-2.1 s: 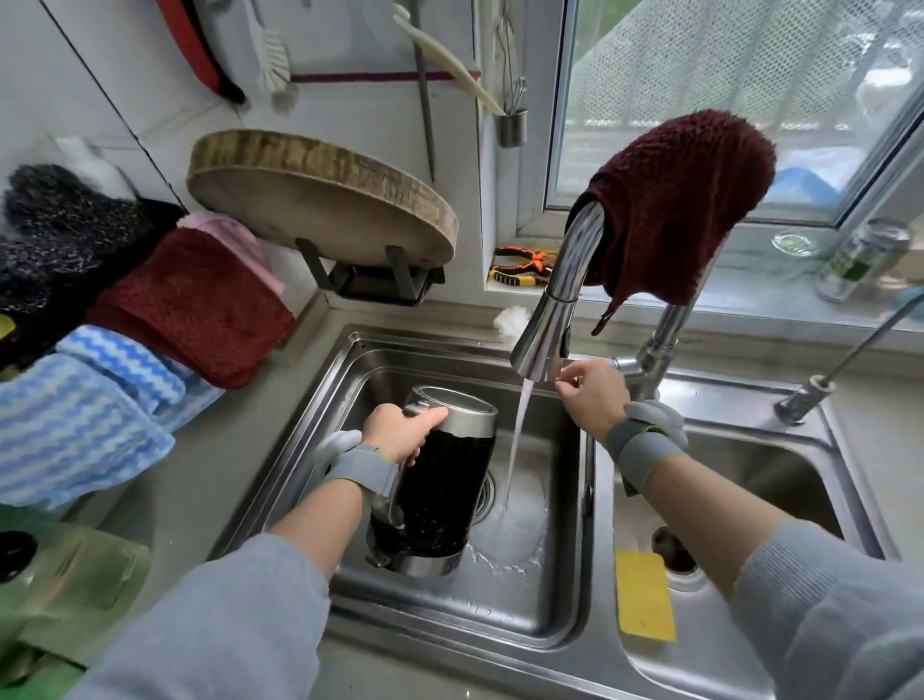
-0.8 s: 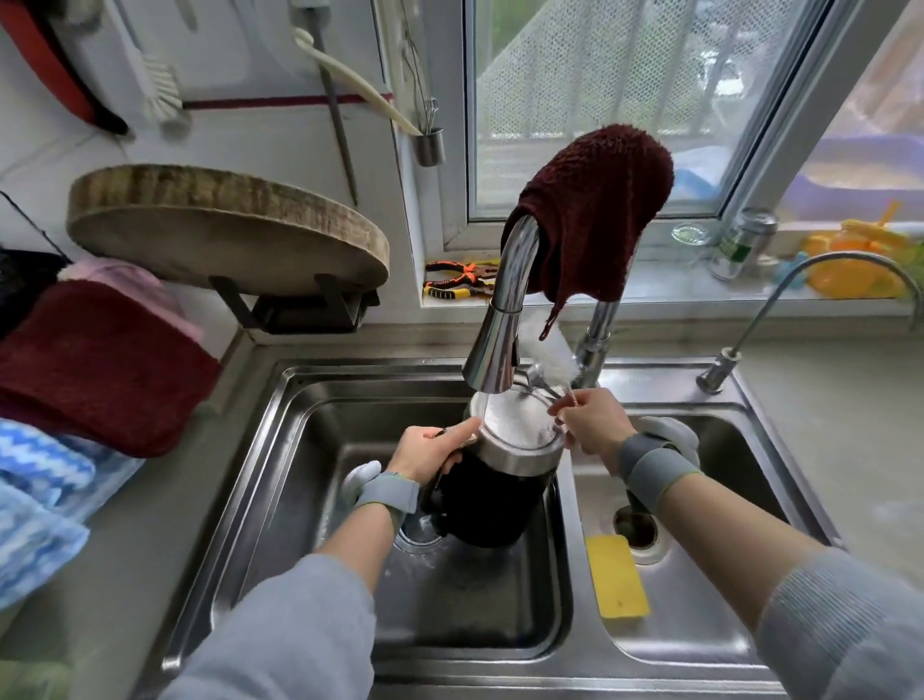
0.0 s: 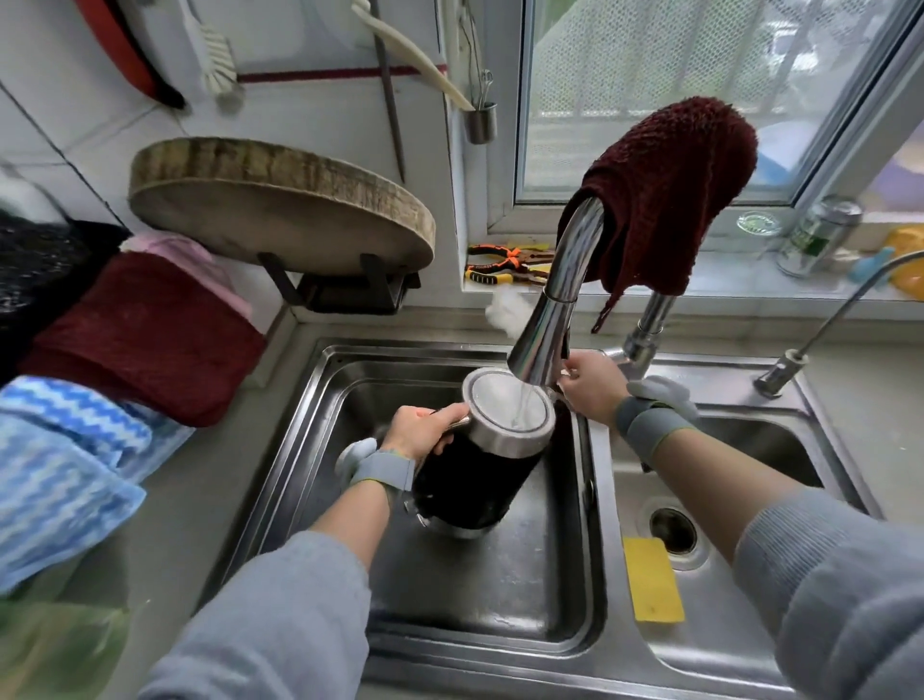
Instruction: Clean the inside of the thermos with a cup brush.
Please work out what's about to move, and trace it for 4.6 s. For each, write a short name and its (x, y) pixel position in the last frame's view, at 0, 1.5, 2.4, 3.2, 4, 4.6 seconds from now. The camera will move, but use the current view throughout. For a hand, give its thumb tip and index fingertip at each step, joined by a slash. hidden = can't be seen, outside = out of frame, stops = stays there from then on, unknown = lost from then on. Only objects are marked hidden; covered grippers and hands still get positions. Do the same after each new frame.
black and steel thermos with hinged lid: (482, 459) (490, 501) (491, 496) (482, 506) (481, 503) (491, 515)
white cup brush: (513, 315) (533, 398) (518, 410) (475, 450) (457, 445) (494, 489)
chrome faucet handle: (569, 355) (585, 367) stops
left hand: (470, 403)/(452, 438) (458, 468)/(442, 509) (518, 453)/(459, 399) (441, 472)/(437, 440) (453, 440)/(429, 414) (476, 457)/(469, 423)
right hand: (567, 376)/(552, 382) (546, 446)/(545, 463) (545, 439)/(545, 456) (518, 475)/(502, 450) (481, 477)/(467, 492) (538, 455)/(537, 460)

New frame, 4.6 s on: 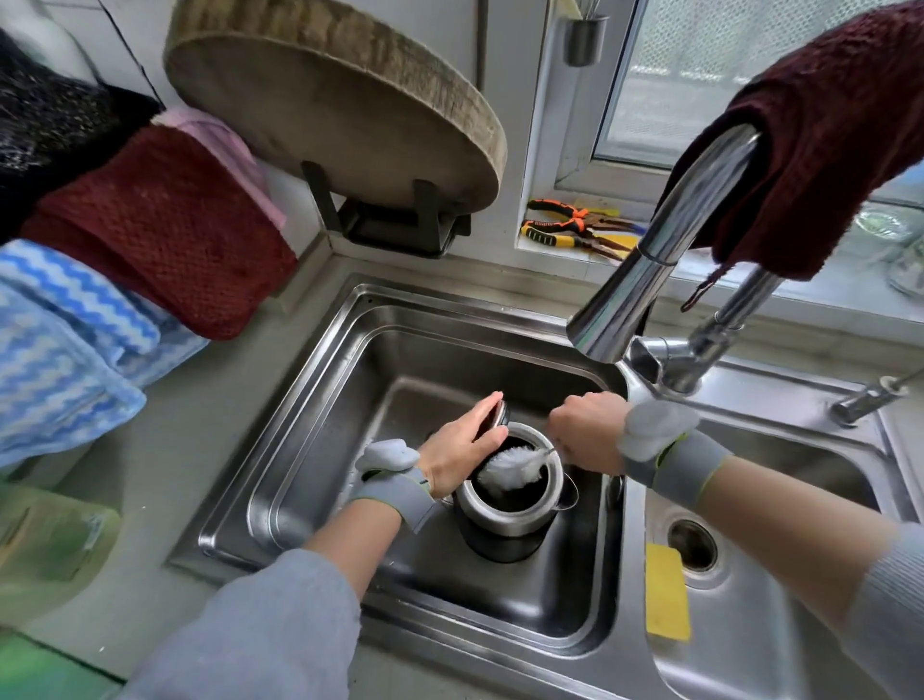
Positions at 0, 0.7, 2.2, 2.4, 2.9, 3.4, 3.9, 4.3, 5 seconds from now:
black and steel thermos with hinged lid: (508, 494) (495, 496) (473, 511) (471, 508) (465, 493) (481, 495) (499, 496) (516, 499) (526, 482)
white cup brush: (515, 466) (480, 476) (476, 518) (468, 508) (447, 497) (477, 508) (487, 498) hidden hidden
left hand: (504, 429)/(500, 391) (495, 417)/(500, 390) (488, 436)/(497, 405) (482, 429)/(485, 405) (506, 553)/(420, 458) (489, 543)/(463, 449) (492, 559)/(481, 434) (526, 555)/(488, 434) (553, 520)/(498, 430)
right hand: (572, 440)/(569, 445) (505, 452)/(509, 460) (506, 493)/(514, 506) (501, 492)/(507, 509) (482, 488)/(500, 503) (508, 492)/(504, 500) (512, 482)/(510, 487) (558, 490)/(559, 506) (559, 508)/(549, 512)

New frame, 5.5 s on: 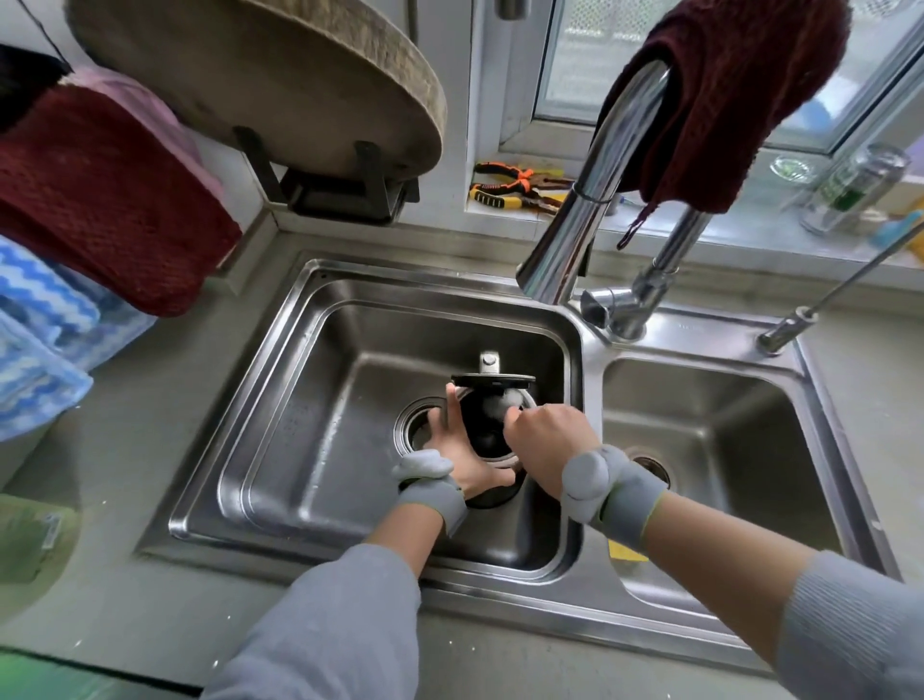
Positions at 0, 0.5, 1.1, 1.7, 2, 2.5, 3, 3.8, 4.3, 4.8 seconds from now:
black and steel thermos with hinged lid: (491, 437) (494, 448) (495, 453) (492, 448) (495, 456) (489, 462) (496, 449) stops
white cup brush: (507, 403) (521, 418) (520, 422) (506, 458) (514, 460) (481, 462) (498, 438) (485, 459) hidden hidden
left hand: (520, 474)/(454, 382) (492, 472)/(454, 418) (463, 463)/(487, 377) (483, 474)/(463, 391) (483, 484)/(460, 395) (472, 499)/(459, 432) (474, 489)/(465, 409) (469, 484)/(458, 415) stops
right hand: (538, 424)/(527, 412) (590, 406)/(544, 404) (578, 407)/(557, 414) (559, 457)/(542, 460) (572, 453)/(558, 461) (499, 453)/(493, 470) (534, 439)/(518, 442) (503, 443)/(509, 442) (502, 446)/(505, 448) (518, 421)/(512, 425)

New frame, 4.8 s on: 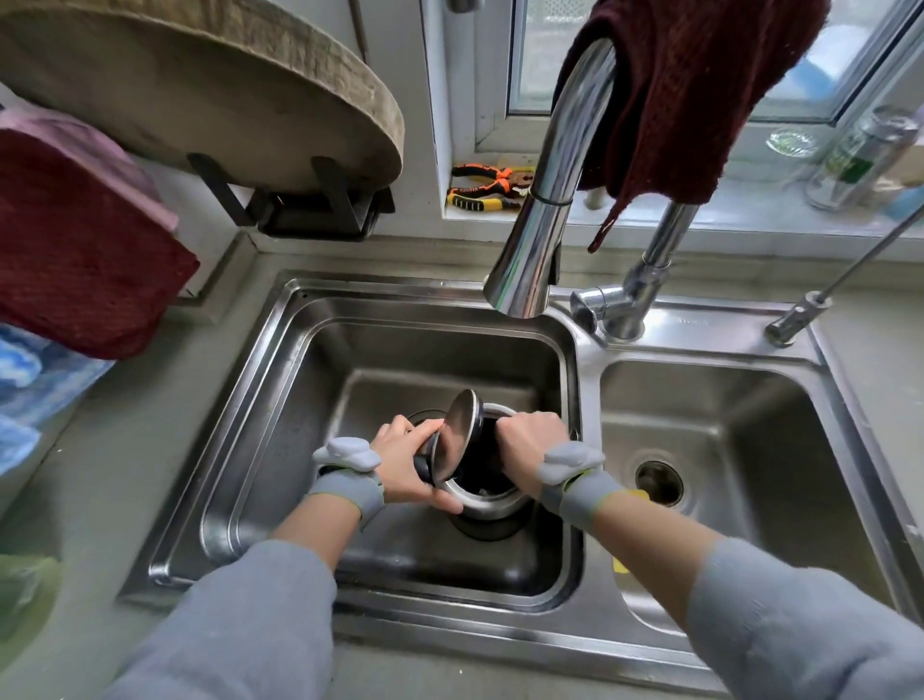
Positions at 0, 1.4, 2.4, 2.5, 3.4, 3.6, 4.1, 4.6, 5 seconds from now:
left hand: (461, 506)/(451, 438) (454, 513)/(450, 445) (437, 437)/(439, 401) (438, 437)/(443, 398) (442, 429)/(452, 392) (446, 430)/(455, 394) stops
right hand: (509, 436)/(505, 440) (477, 455)/(482, 455) (480, 455)/(484, 457) (491, 442)/(491, 446) (489, 434)/(490, 441) (461, 453)/(469, 460) (470, 440)/(472, 444) (461, 445)/(467, 430) (469, 456)/(477, 462)

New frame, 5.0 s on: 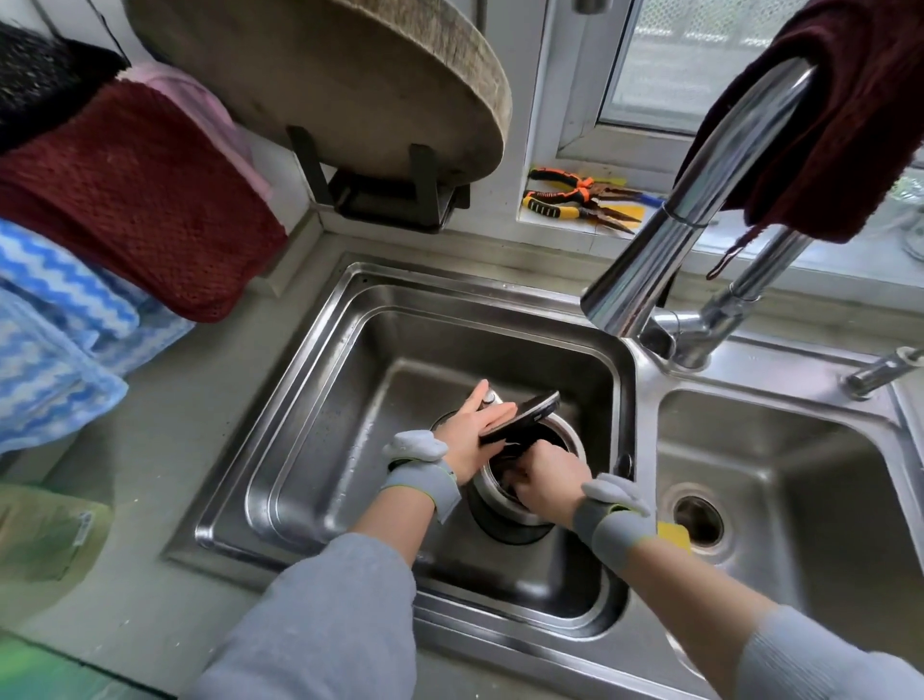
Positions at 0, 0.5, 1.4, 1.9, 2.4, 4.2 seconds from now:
right hand: (517, 467)/(523, 474) (528, 472)/(534, 475) (554, 467)/(559, 464) (548, 454)/(561, 456) (528, 469)/(524, 458) (537, 455)/(526, 447)

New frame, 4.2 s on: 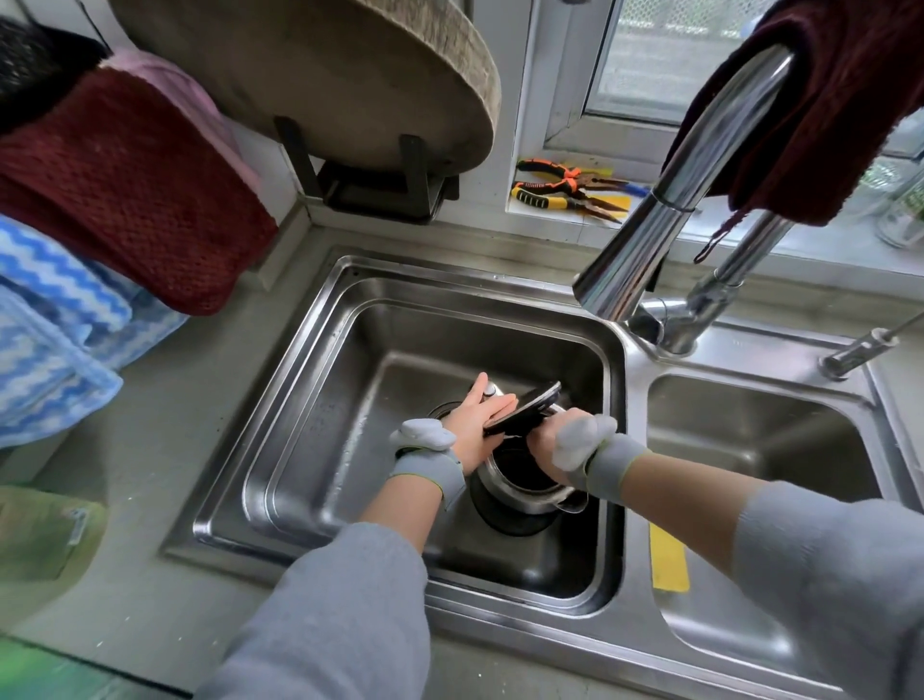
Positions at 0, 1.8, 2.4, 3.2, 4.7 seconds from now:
black and steel thermos with hinged lid: (520, 468) (520, 467) (520, 457) (525, 467) (487, 446)
white cup brush: hidden hidden hidden (547, 484) (554, 339)
left hand: (493, 428)/(508, 393) (500, 424)/(510, 388) (496, 420)/(506, 387) (494, 432)/(510, 397) (460, 455)/(449, 464)
right hand: (531, 441)/(519, 433) (539, 446)/(535, 443) (551, 447)/(544, 444) (576, 455)/(575, 459) (614, 372)/(615, 379)

